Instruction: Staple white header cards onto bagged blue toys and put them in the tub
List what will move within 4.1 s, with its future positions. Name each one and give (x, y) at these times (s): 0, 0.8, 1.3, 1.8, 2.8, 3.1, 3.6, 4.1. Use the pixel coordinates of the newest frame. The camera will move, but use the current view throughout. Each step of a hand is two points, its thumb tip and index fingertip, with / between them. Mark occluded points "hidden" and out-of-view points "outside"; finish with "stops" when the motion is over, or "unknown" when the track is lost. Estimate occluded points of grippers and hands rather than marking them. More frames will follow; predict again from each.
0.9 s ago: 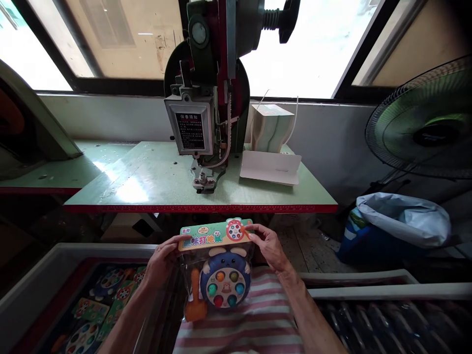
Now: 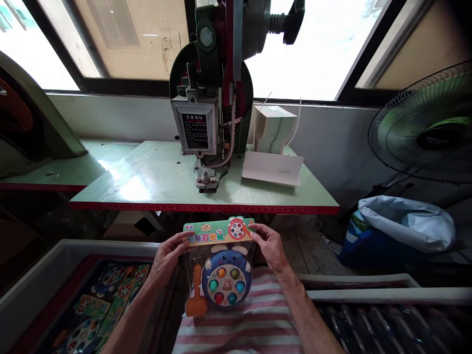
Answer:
bagged blue toy with header card: (220, 270) (224, 215) (224, 205) (224, 203) (203, 204) (202, 203) (180, 205) (178, 208)
left hand: (190, 241)/(193, 232) (197, 198)/(196, 197) (197, 171)/(192, 170) (195, 169)/(190, 170) (178, 173)/(179, 177) (185, 171)/(188, 176) (163, 178)/(165, 182) (158, 179)/(160, 184)
right hand: (250, 232)/(248, 227) (258, 196)/(262, 193) (250, 172)/(255, 172) (249, 170)/(254, 169) (229, 169)/(235, 169) (230, 169)/(233, 170) (206, 181)/(207, 185) (206, 178)/(206, 185)

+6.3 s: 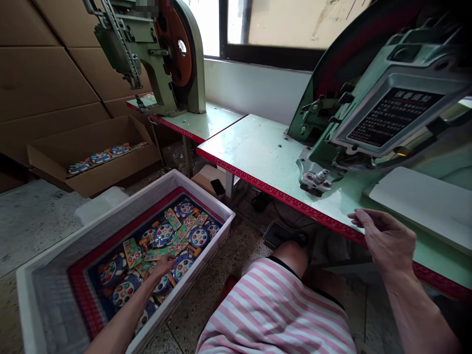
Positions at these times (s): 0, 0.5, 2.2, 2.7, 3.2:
right hand: (355, 210)/(355, 211) (325, 216)/(325, 212) (235, 174)/(227, 159) stops

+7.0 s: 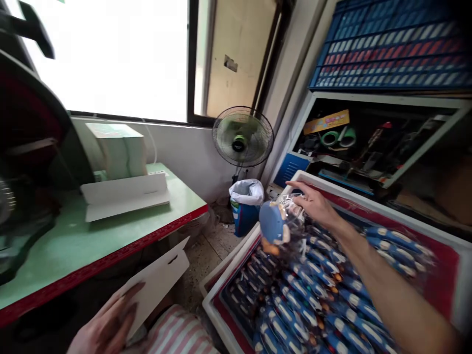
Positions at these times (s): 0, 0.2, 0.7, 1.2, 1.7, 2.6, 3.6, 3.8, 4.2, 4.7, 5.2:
bagged blue toy with orange hammer: (279, 224) (174, 273) outside outside outside outside outside outside outside outside outside
white header card with printed front: hidden (155, 278) (62, 353) outside outside outside outside outside outside outside outside
right hand: (293, 200)/(285, 189) (217, 231)/(211, 231) (112, 281)/(115, 297) (83, 304)/(85, 315) (74, 302)/(84, 306) (84, 297)/(91, 297) (84, 292)/(103, 275) (81, 293)/(99, 276) (81, 300)/(87, 276) (80, 307)/(78, 303) (81, 298)/(92, 285)

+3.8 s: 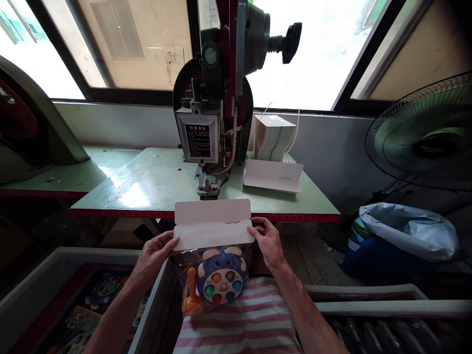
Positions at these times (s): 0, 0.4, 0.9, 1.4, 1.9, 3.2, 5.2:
bagged blue toy with orange hammer: (216, 275) (216, 279) (215, 279) (216, 275) (217, 272) (225, 217) (183, 221)
white header card with printed front: (213, 223) (214, 228) (210, 237) (212, 233) (213, 231) (225, 181) (177, 180)
left hand: (180, 238)/(183, 230) (178, 240)/(178, 225) (178, 245)/(180, 242) (182, 244)/(184, 238) (183, 242)/(178, 241) (199, 176)/(193, 178) (167, 186)/(167, 192)
right hand: (248, 226)/(252, 221) (247, 230)/(246, 217) (247, 234)/(243, 230) (245, 229)/(248, 224) (248, 226)/(255, 226) (251, 179)/(256, 180) (207, 192)/(206, 199)

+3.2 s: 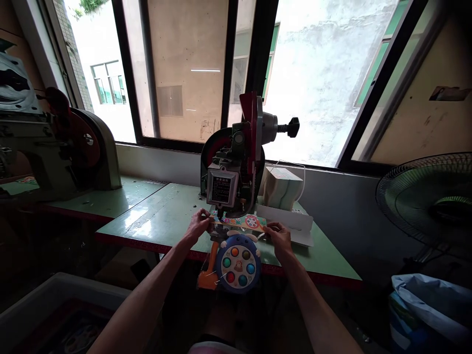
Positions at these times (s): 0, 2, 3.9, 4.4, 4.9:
bagged blue toy with orange hammer: (235, 263) (194, 260) hidden hidden hidden
white header card with printed front: (238, 223) (196, 217) hidden hidden hidden
left hand: (215, 216)/(209, 216) (187, 222)/(186, 227) unknown
right hand: (263, 225)/(267, 227) (220, 233)/(218, 240) (205, 288)/(207, 292) (213, 283)/(214, 285) (254, 254)/(256, 252)

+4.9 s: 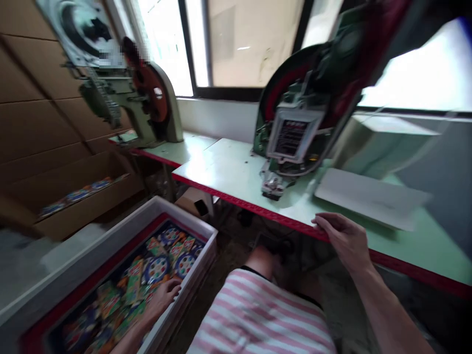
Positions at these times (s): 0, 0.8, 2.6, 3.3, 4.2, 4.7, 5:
white header card with printed front: (369, 198) (362, 188) (337, 284) (338, 272) (301, 254) (271, 240) (272, 234)
bagged blue toy with orange hammer: hidden hidden hidden (376, 318) (325, 317) (274, 283) (275, 282)
right hand: (318, 216)/(318, 215) (373, 203)/(361, 203) unknown

